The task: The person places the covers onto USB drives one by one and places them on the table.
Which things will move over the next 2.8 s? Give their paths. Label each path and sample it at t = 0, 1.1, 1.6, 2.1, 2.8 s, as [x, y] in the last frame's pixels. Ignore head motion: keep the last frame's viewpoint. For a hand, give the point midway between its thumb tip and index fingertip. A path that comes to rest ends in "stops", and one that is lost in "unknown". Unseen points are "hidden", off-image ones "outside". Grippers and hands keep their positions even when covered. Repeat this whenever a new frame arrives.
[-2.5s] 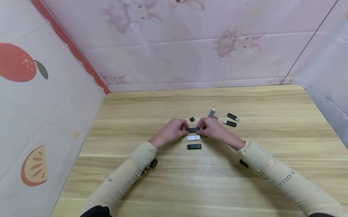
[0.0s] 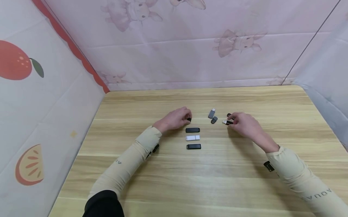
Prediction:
black USB drive with silver plug: [229, 122] [230, 123] [224, 119] [213, 117] [204, 119]
right hand: [225, 123] [229, 124] [223, 121] [213, 118] [204, 119]

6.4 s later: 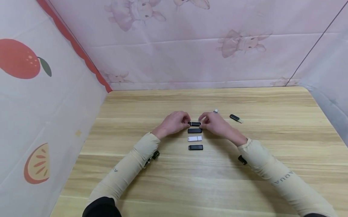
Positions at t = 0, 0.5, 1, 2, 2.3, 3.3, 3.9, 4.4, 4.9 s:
rounded black USB drive: [235, 118] hidden hidden [234, 120] [234, 122] [228, 121] [228, 121] [228, 116] [223, 114]
rounded black USB cap: hidden [216, 122] [216, 122] [216, 122] [216, 122] [216, 120] [217, 121] [213, 119] [207, 117]
left hand: [187, 124] [191, 118] [197, 119] [198, 120] [203, 120] [213, 123] [213, 122] [211, 121] [205, 118]
right hand: [197, 123] [209, 117] [225, 116] [234, 116] [233, 118] [228, 122] [227, 122] [227, 118] [222, 116]

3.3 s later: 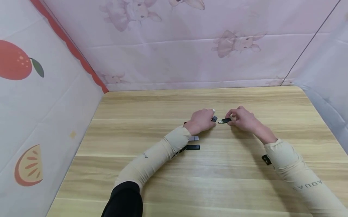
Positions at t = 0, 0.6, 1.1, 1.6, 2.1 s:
rounded black USB drive: [225, 121] [224, 121] [224, 115] [219, 113] [213, 116]
rounded black USB cap: [213, 120] [213, 120] [210, 119] [203, 116] [200, 117]
left hand: [210, 123] [210, 122] [208, 121] [202, 118] [198, 118]
right hand: [224, 121] [224, 122] [223, 118] [219, 115] [213, 117]

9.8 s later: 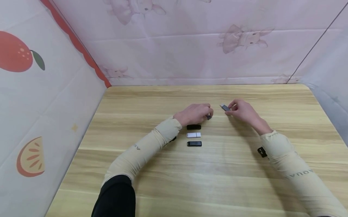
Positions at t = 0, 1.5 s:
gray USB cap: [209, 117] [207, 103]
left hand: [206, 118] [206, 104]

